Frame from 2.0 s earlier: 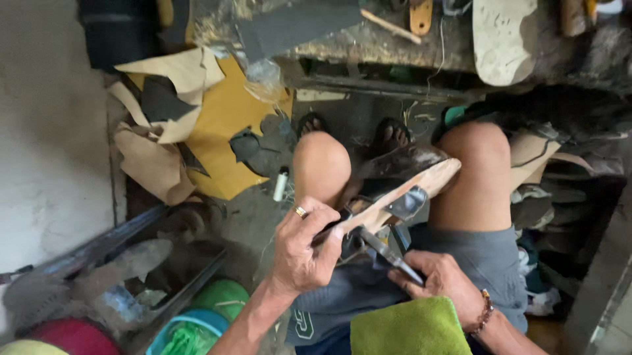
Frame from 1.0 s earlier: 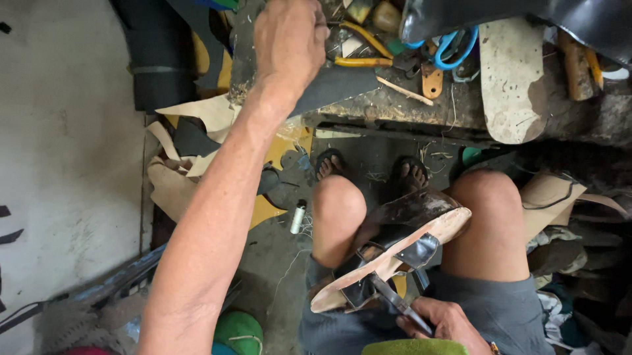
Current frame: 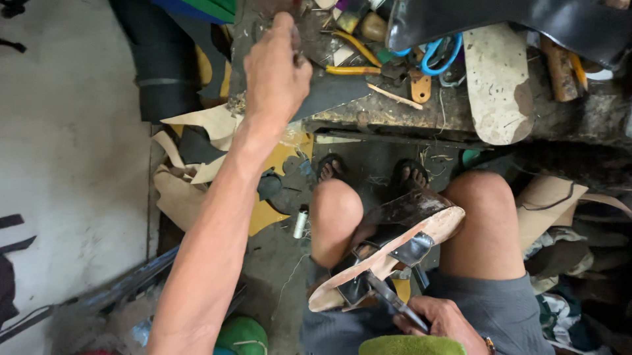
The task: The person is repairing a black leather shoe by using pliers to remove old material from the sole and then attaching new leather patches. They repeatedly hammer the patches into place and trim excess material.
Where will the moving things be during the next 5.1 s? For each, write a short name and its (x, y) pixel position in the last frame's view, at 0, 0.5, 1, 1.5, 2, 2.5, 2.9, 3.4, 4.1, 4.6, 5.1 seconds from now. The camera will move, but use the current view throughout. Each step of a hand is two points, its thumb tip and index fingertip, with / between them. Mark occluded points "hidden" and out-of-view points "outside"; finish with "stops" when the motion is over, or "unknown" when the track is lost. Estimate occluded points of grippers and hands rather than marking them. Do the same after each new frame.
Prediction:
black leather sandal on a shoe last: (387, 251) (387, 251) (400, 261) (400, 259) (395, 262) (392, 261) (391, 265) (387, 263) (384, 270) (387, 274) (386, 280)
metal lasting pliers: (393, 299) (393, 301) (391, 300) (391, 300) (464, 335) (396, 303) (420, 305) (396, 297) (441, 316) (403, 310) (484, 326)
left hand: (300, 63)/(300, 39) (336, 210)/(341, 205) (366, 281)/(368, 279) (367, 282)/(369, 280) (366, 290)/(366, 285) (364, 286)/(364, 284) (359, 284)/(361, 278) (364, 295)/(348, 250) (364, 299)/(337, 255) (371, 301)/(338, 255) (370, 308)/(339, 261)
right hand: (397, 322)/(416, 332) (397, 321)/(417, 332) (398, 324)/(412, 331) (399, 324)/(413, 331) outside (399, 343)/(410, 347) (403, 334)/(419, 346) (392, 335)/(405, 343) (361, 347)/(373, 348) (395, 336)/outside (438, 352)/outside

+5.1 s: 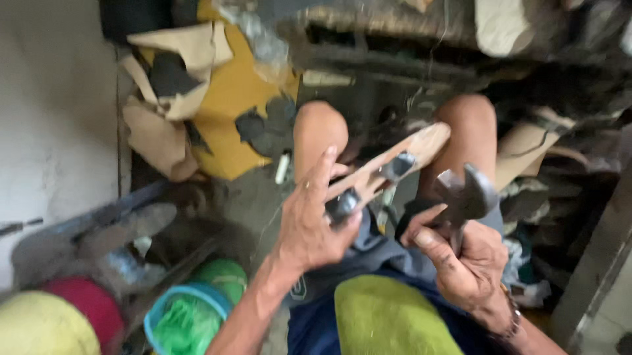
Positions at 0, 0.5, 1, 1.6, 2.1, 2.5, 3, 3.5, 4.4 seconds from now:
black leather sandal on a shoe last: (375, 174) (376, 167) (373, 172) (374, 164) (382, 159) (389, 170) (389, 170) (387, 169) (383, 168)
metal lasting pliers: (466, 209) (438, 230) (439, 226) (423, 220) (415, 206) (415, 214) (424, 213) (411, 215) (395, 204)
left hand: (355, 206)/(330, 150) (357, 213)/(327, 167) (350, 233)/(331, 195) (340, 189)/(329, 157) (364, 185)/(348, 156) (363, 192)/(354, 161) (367, 194)/(358, 160) (369, 190)/(358, 160) (356, 165)/(350, 151)
right hand: (420, 234)/(430, 254) (427, 260)/(421, 270) (425, 257)/(414, 253) (414, 252)/(408, 257) (418, 232)/(426, 257) (417, 242)/(424, 269) (451, 232)/(458, 263) (427, 227)/(432, 268) (414, 219)/(427, 242)

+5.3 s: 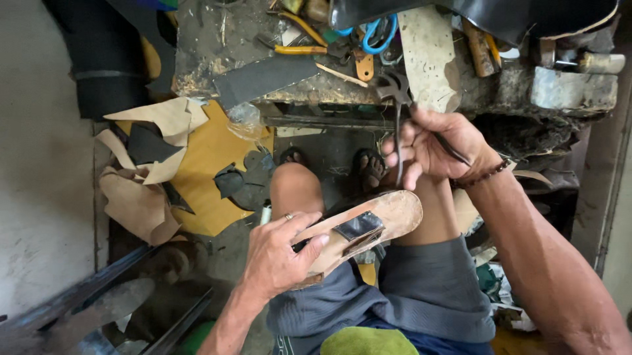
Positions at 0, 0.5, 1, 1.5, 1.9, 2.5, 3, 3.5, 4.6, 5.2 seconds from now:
black leather sandal on a shoe last: (348, 233) (348, 233) (346, 235) (346, 233) (345, 233) (336, 226) (337, 218) (340, 231) (329, 226) (340, 251)
metal lasting pliers: (407, 110) (416, 130) (390, 269) (378, 264) (376, 262) (365, 250) (359, 247) (383, 287) (383, 293) (372, 289)
left hand: (325, 237)/(319, 215) (325, 239)/(320, 217) (324, 239)/(320, 218) (323, 240)/(320, 218) (323, 241)/(321, 219) (318, 227)/(306, 215) (324, 221)/(297, 206) (324, 252)/(296, 255) (303, 262)/(304, 244) (373, 92)/(372, 88)
right hand: (418, 109)/(411, 137) (431, 147)/(410, 174) (395, 308)/(385, 314) (377, 295)/(390, 320) (374, 293)/(393, 319) (356, 272)/(380, 288) (348, 264)/(361, 281) (378, 308)/(405, 318) (375, 307)/(393, 321) (367, 302)/(392, 312)

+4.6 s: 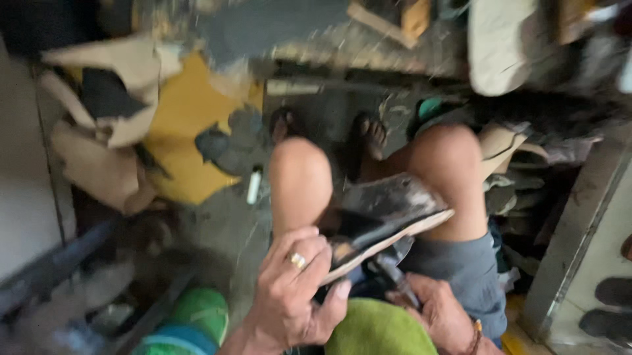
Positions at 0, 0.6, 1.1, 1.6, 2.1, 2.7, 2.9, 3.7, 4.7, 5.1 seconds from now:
black leather sandal on a shoe last: (370, 232) (349, 231) (347, 234) (351, 228) (362, 217) (409, 236) (406, 236) (402, 232) (393, 239) (389, 233)
metal lasting pliers: (397, 279) (384, 273) (382, 275) (386, 272) (386, 271) (387, 269) (386, 268) (388, 267) (425, 272) (480, 274)
left hand: (342, 283)/(335, 251) (445, 48)/(444, 41) (444, 21)/(445, 16) (432, 35)/(471, 17) (367, 244)/(393, 228) (390, 260)/(403, 268) (378, 259)/(400, 265) (374, 253)/(399, 260) (374, 249)/(391, 238) (371, 251)/(381, 231)
right hand: (389, 295)/(408, 309) (379, 288)/(404, 297) (381, 289)/(403, 298) (386, 291)/(405, 302) (382, 290)/(408, 301) (382, 289)/(411, 302) (381, 288)/(410, 301) (382, 286)/(410, 300) (417, 304)/(436, 321) (442, 312)/(426, 326)

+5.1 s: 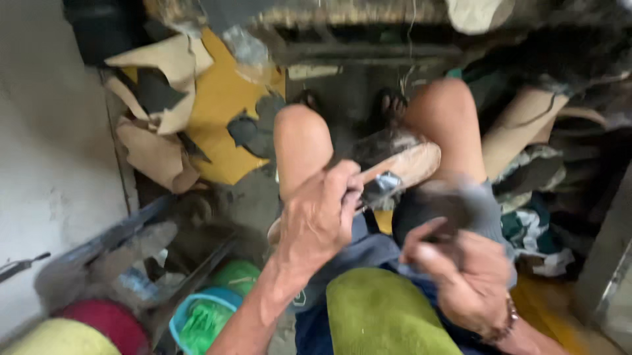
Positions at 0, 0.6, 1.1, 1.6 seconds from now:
metal lasting pliers: (456, 217) (484, 226) (384, 220) (429, 236)
left hand: (350, 197)/(357, 177) (351, 198)/(347, 151) stops
right hand: (418, 252)/(407, 268) (422, 248)/(410, 269) (383, 246)/(407, 264) (403, 270)/(407, 271)

